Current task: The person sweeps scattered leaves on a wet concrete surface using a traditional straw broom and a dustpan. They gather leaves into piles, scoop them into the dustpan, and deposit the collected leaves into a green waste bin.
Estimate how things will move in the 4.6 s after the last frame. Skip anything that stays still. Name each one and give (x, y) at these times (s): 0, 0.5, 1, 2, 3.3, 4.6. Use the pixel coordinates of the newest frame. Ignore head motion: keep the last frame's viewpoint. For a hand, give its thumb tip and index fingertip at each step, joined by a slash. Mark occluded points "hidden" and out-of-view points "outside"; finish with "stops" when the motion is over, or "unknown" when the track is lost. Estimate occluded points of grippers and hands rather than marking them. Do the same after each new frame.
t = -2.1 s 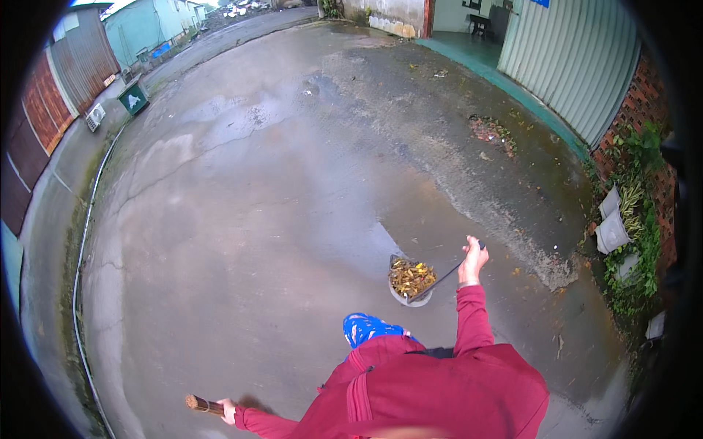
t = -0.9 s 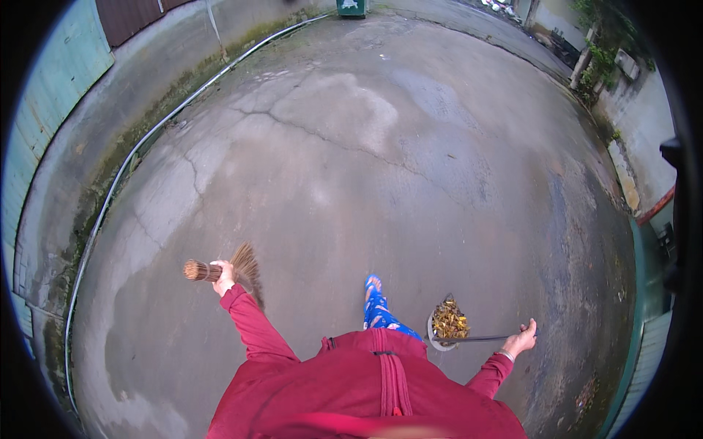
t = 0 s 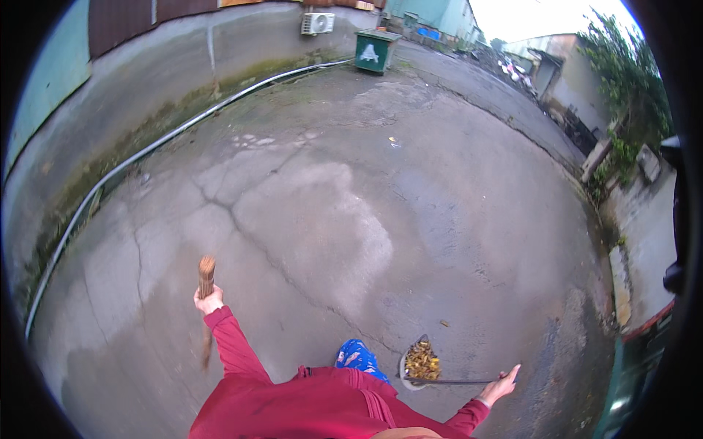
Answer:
straw broom: (207, 296) (256, 200) (300, 123) (329, 73) (354, 58) (361, 48)
long-handled dustpan: (421, 378) (425, 225) (418, 148) (411, 77) (387, 37) (380, 24)
pile of dry leaves: (422, 361) (423, 212) (417, 139) (412, 72) (384, 39) (384, 35)
left hand: (193, 291)/(194, 288) (246, 198)/(250, 199) (295, 117)/(294, 117) (327, 69)/(327, 71) (350, 56)/(351, 57) (361, 45)/(359, 46)
right hand: (517, 365)/(513, 368) (494, 202)/(490, 209) (471, 135)/(467, 141) (435, 70)/(434, 72) (385, 32)/(388, 34) (381, 42)/(381, 42)

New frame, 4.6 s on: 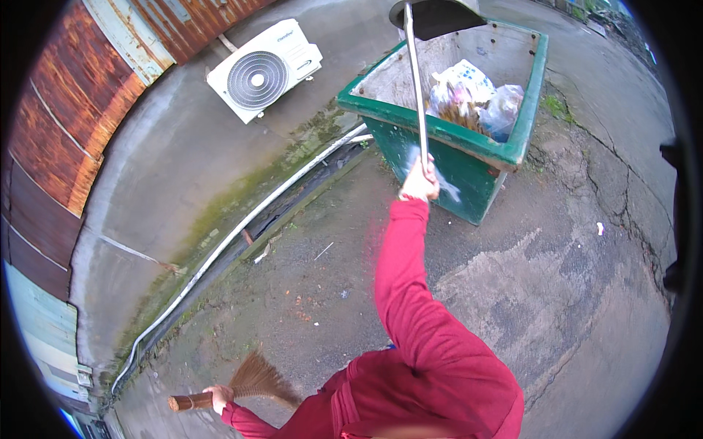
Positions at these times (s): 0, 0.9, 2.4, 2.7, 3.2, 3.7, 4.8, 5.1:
straw broom: (236, 390) outside hidden hidden hidden hidden hidden hidden
long-handled dustpan: (420, 33) (116, 281) outside outside outside hidden outside hidden
right hand: (438, 177)/(433, 181) (234, 273)/(232, 278) (155, 438)/(158, 438) outside outside outside outside unknown

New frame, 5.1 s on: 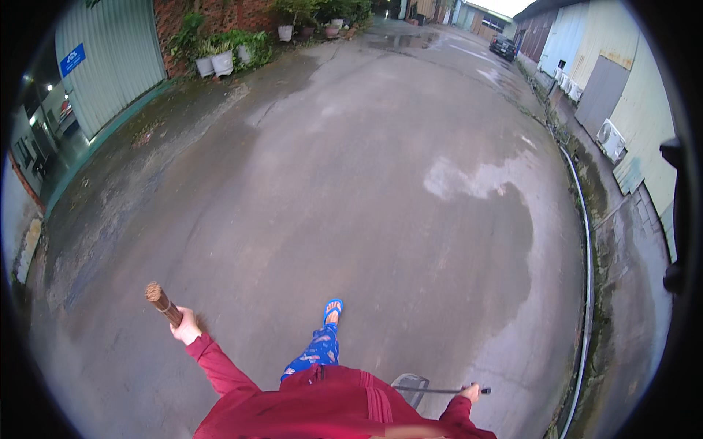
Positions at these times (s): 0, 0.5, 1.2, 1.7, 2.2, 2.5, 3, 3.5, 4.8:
straw broom: (171, 312) (252, 152) (303, 113) (341, 70) (339, 58) (353, 45) (368, 40) (373, 36) (376, 23)
long-handled dustpan: (411, 390) (423, 278) (428, 174) (428, 136) (418, 93) (416, 80) (422, 72) (422, 61) (413, 49)
left hand: (170, 315)/(170, 311) (243, 151)/(244, 148) (296, 106)/(295, 104) (335, 66)/(336, 66) (339, 59)/(338, 59) (349, 42)/(349, 41) (363, 36)/(363, 37) (370, 33)/(369, 33) (375, 21)/(374, 21)
right hand: (475, 385)/(472, 386) (482, 296)/(475, 301) (466, 173)/(465, 176) (458, 135)/(454, 137) (442, 89)/(441, 90) (438, 78)/(437, 79) (436, 69)/(436, 70) (435, 59)/(435, 59) (419, 49)/(418, 50)

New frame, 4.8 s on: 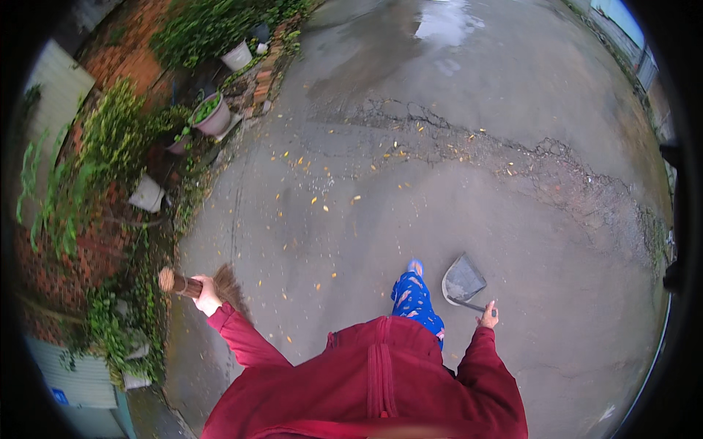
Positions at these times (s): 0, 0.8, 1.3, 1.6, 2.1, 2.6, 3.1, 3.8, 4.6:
straw broom: (209, 289) (316, 97) (396, 61) (387, 83) (368, 74) (348, 92) (354, 63) (288, 97) (287, 81)
left hand: (190, 288)/(192, 285) (317, 93)/(318, 95) (408, 71)/(408, 74) (394, 89)/(395, 91) (389, 75)/(378, 81) (355, 95)/(356, 97) (363, 63)/(363, 70) (307, 91)/(299, 102) (301, 77)/(301, 79)
right hand: (492, 302)/(487, 307) (477, 137)/(472, 146) (391, 72)/(394, 75) (385, 95)/(388, 99) (390, 73)/(391, 78) (356, 100)/(362, 102) (355, 69)/(356, 70) (311, 78)/(313, 84) (305, 68)/(305, 73)

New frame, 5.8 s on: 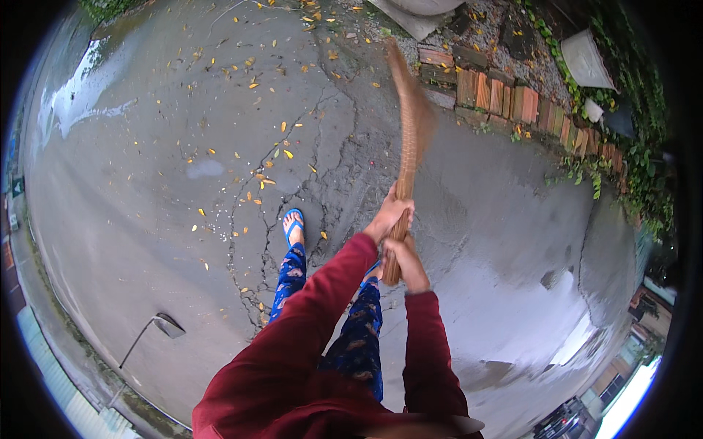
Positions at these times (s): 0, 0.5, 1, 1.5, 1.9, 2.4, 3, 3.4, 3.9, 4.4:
straw broom: (410, 159) (334, 140) (226, 180) (307, 226) (254, 228) (268, 168) (309, 95) (213, 63) (263, 46) (303, 35)
left hand: (409, 206)/(398, 183) (356, 188)/(335, 164) (252, 204)/(241, 196) (318, 255)/(318, 256) (277, 245)/(274, 240) (274, 198)/(276, 199) (326, 125)/(328, 126) (246, 79)/(236, 83) (276, 81)/(273, 85) (303, 74)/(306, 77)
right hand: (381, 243)/(382, 237) (332, 231)/(334, 230) (250, 252)/(252, 250) (280, 296)/(280, 298) (272, 314)/(276, 312) (246, 251)/(252, 252) (276, 144)/(277, 150) (241, 97)/(249, 95) (250, 91)/(255, 94) (255, 84)/(255, 88)

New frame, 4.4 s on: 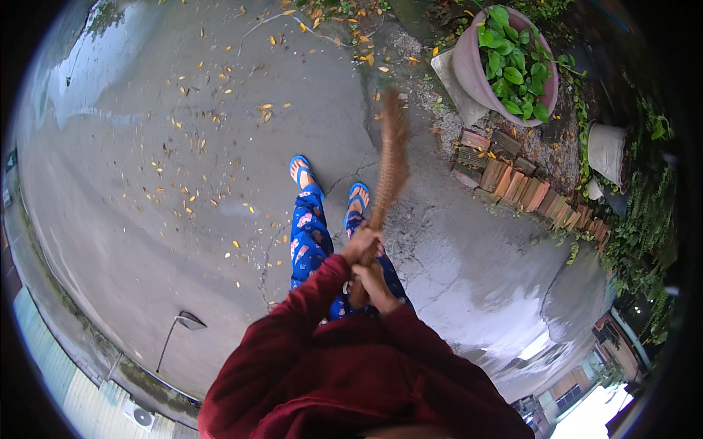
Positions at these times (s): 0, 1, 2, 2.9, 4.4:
straw broom: (386, 187) (393, 181) (378, 124) (353, 132) (228, 91)
left hand: (382, 239)/(382, 233) (387, 249)/(380, 225) (393, 185)/(378, 162) (356, 197)/(352, 179) (246, 124)/(242, 119)
right hand: (352, 267)/(351, 268) (358, 287)/(365, 273) (373, 232)/(377, 218) (322, 234)/(325, 233) (234, 159)/(240, 157)

